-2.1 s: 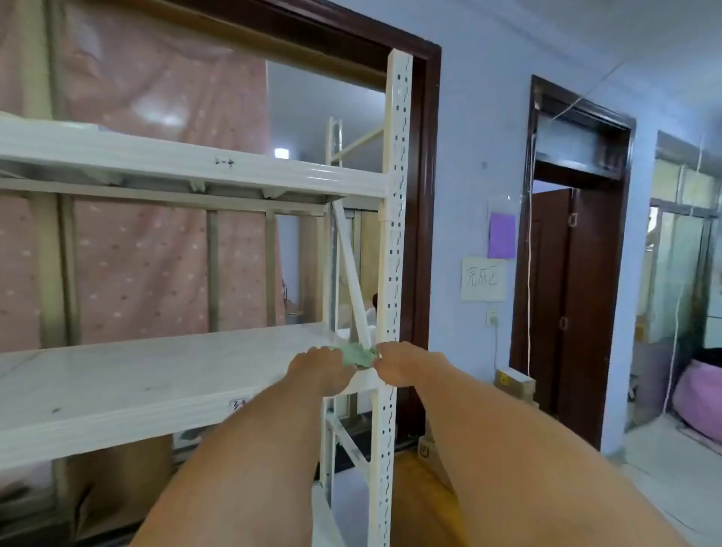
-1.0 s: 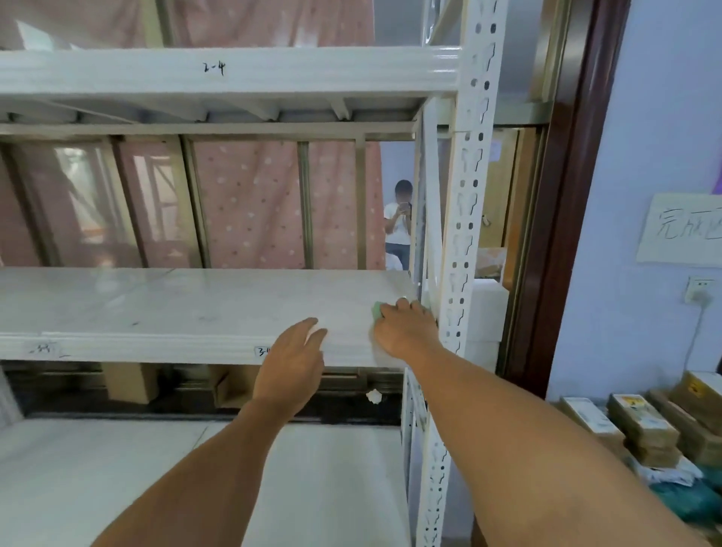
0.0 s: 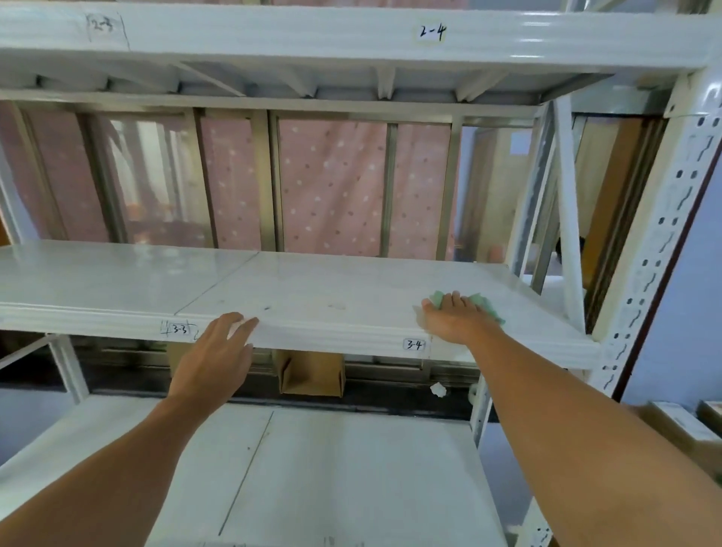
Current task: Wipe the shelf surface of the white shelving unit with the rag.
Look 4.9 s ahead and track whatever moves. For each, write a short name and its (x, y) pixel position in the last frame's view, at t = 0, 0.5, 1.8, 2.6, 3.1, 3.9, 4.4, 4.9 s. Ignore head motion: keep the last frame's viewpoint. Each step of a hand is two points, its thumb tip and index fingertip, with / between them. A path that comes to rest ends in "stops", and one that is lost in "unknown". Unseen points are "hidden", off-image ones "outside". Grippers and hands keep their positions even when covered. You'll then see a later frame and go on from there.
green rag: (469, 302) (362, 302) (146, 288) (24, 279) outside outside outside outside
left hand: (241, 349)/(245, 324) (182, 338)/(188, 315) (31, 337)/(54, 323) outside outside outside outside outside
right hand: (423, 301)/(447, 291) (315, 297)/(349, 288) (87, 290)/(145, 276) outside/(30, 269) outside outside outside outside

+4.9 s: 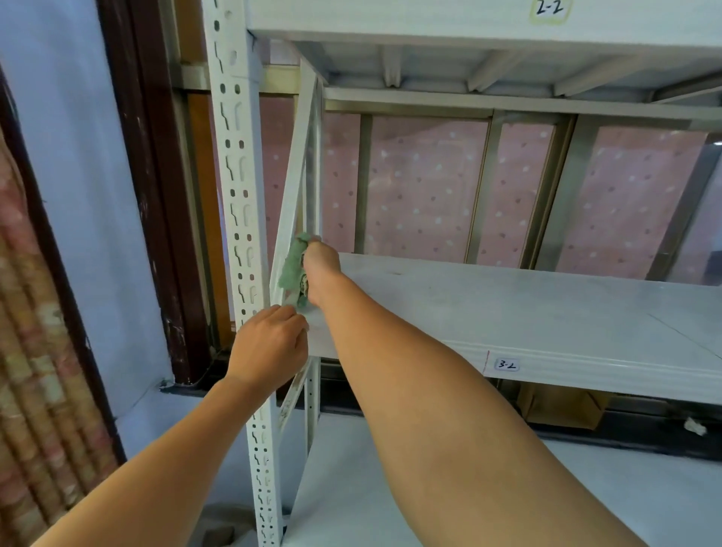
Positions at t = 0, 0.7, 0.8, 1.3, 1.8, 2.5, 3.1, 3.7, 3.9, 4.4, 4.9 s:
green rag: (296, 268) (307, 272) (305, 272) (310, 277) (303, 274) (357, 275) (456, 285) (549, 296) (576, 298) (643, 300) (662, 301)
left hand: (291, 325)/(299, 337) (307, 297)/(309, 296) (311, 294)/(310, 296) (309, 290)/(307, 292) (307, 290)/(307, 283) (359, 294)/(357, 295) (468, 308)/(460, 308) (571, 316)/(558, 313) (593, 320)/(588, 323) (655, 323)/(663, 328) (674, 328)/(689, 334)
right hand: (307, 249)/(291, 246) (310, 267)/(312, 264) (311, 268)/(309, 276) (318, 281)/(317, 280) (315, 294)/(312, 288) (365, 292)/(363, 281) (464, 302)/(455, 291) (554, 326)/(538, 308) (578, 325)/(561, 307) (645, 326)/(625, 312) (666, 327)/(648, 316)

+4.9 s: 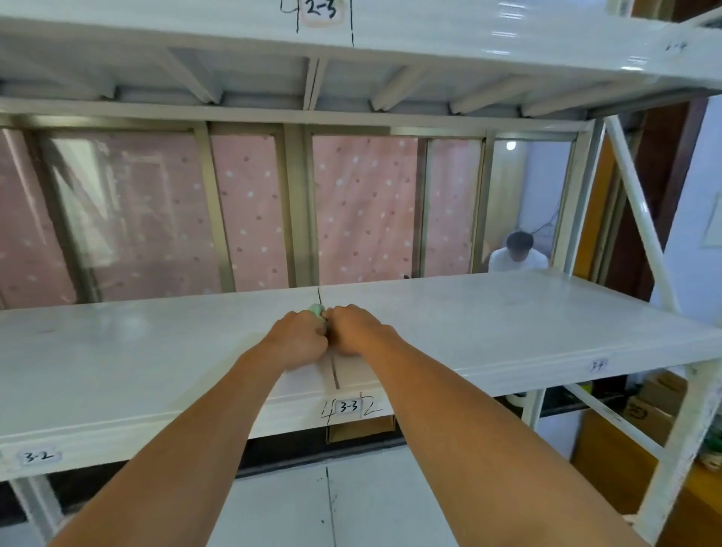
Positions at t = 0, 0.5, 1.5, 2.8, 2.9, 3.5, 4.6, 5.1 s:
green rag: (317, 311) (391, 307) (529, 286) (629, 289) (626, 286) (598, 285) (524, 281) (489, 284)
left hand: (313, 341)/(315, 347) (401, 336)/(402, 340) (546, 309)/(540, 307) (652, 308)/(636, 304) (668, 303)/(646, 308) (656, 310)/(631, 309) (442, 343)/(428, 347) (398, 349)/(389, 360)
right hand: (335, 335)/(330, 325) (403, 325)/(395, 316) (542, 305)/(526, 301) (622, 282)/(625, 286) (618, 277)/(618, 283) (610, 279)/(604, 273) (526, 272)/(537, 264) (496, 281)/(497, 282)

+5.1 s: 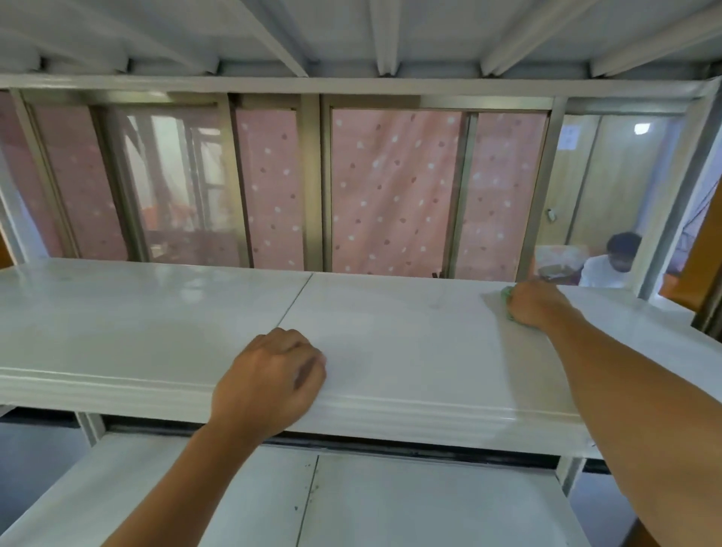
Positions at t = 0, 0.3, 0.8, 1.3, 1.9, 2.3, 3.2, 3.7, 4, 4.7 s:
green rag: (509, 298) (427, 295) (364, 294) (301, 294) (225, 280) hidden hidden outside outside (5, 261)
left hand: (316, 359)/(314, 369) (317, 358)/(310, 377) (312, 357)/(311, 365) (158, 345)/(158, 356) outside outside outside outside outside outside
right hand: (517, 296)/(522, 297) (436, 299)/(440, 299) (382, 299)/(386, 297) (300, 295)/(312, 295) (222, 279)/(239, 286) (137, 279)/(153, 283) outside/(10, 277) outside outside (8, 240)/(22, 250)

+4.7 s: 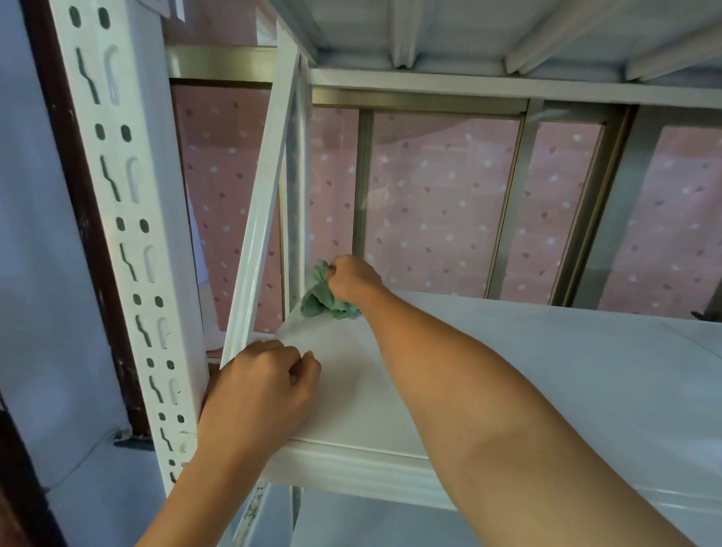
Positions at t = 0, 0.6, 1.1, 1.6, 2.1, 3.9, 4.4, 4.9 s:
green rag: (323, 293) (316, 287) (405, 294) (535, 315) (593, 318) hidden outside outside
left hand: (306, 356)/(286, 392) (311, 361)/(298, 386) (492, 390)/(457, 371) (636, 424)/(602, 402) outside unknown
right hand: (332, 269)/(336, 280) (333, 295)/(338, 286) (420, 301)/(422, 287) (557, 324)/(553, 310) (618, 328)/(612, 319) unknown

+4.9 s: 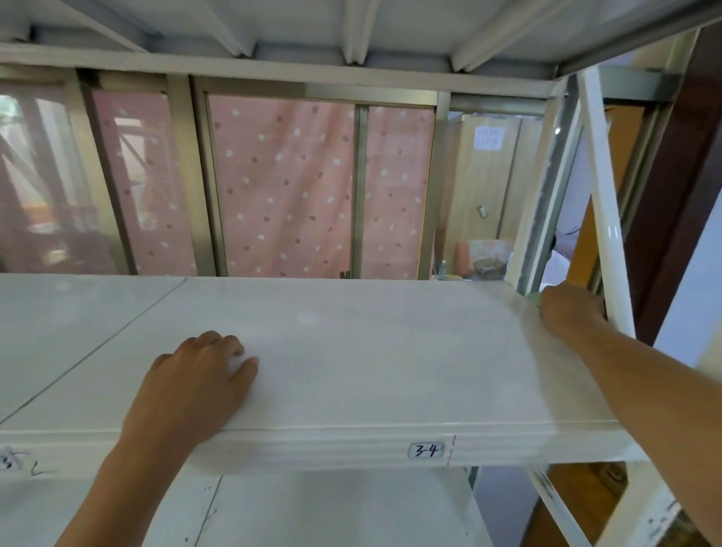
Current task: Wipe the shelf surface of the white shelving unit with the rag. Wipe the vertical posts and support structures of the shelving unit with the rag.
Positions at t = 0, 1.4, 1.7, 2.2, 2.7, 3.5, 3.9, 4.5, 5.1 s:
green rag: (536, 299) outside outside outside outside outside outside outside outside
left hand: (251, 353)/(243, 353) outside outside outside outside outside outside outside outside
right hand: (556, 306)/(555, 305) outside outside outside outside outside outside outside outside

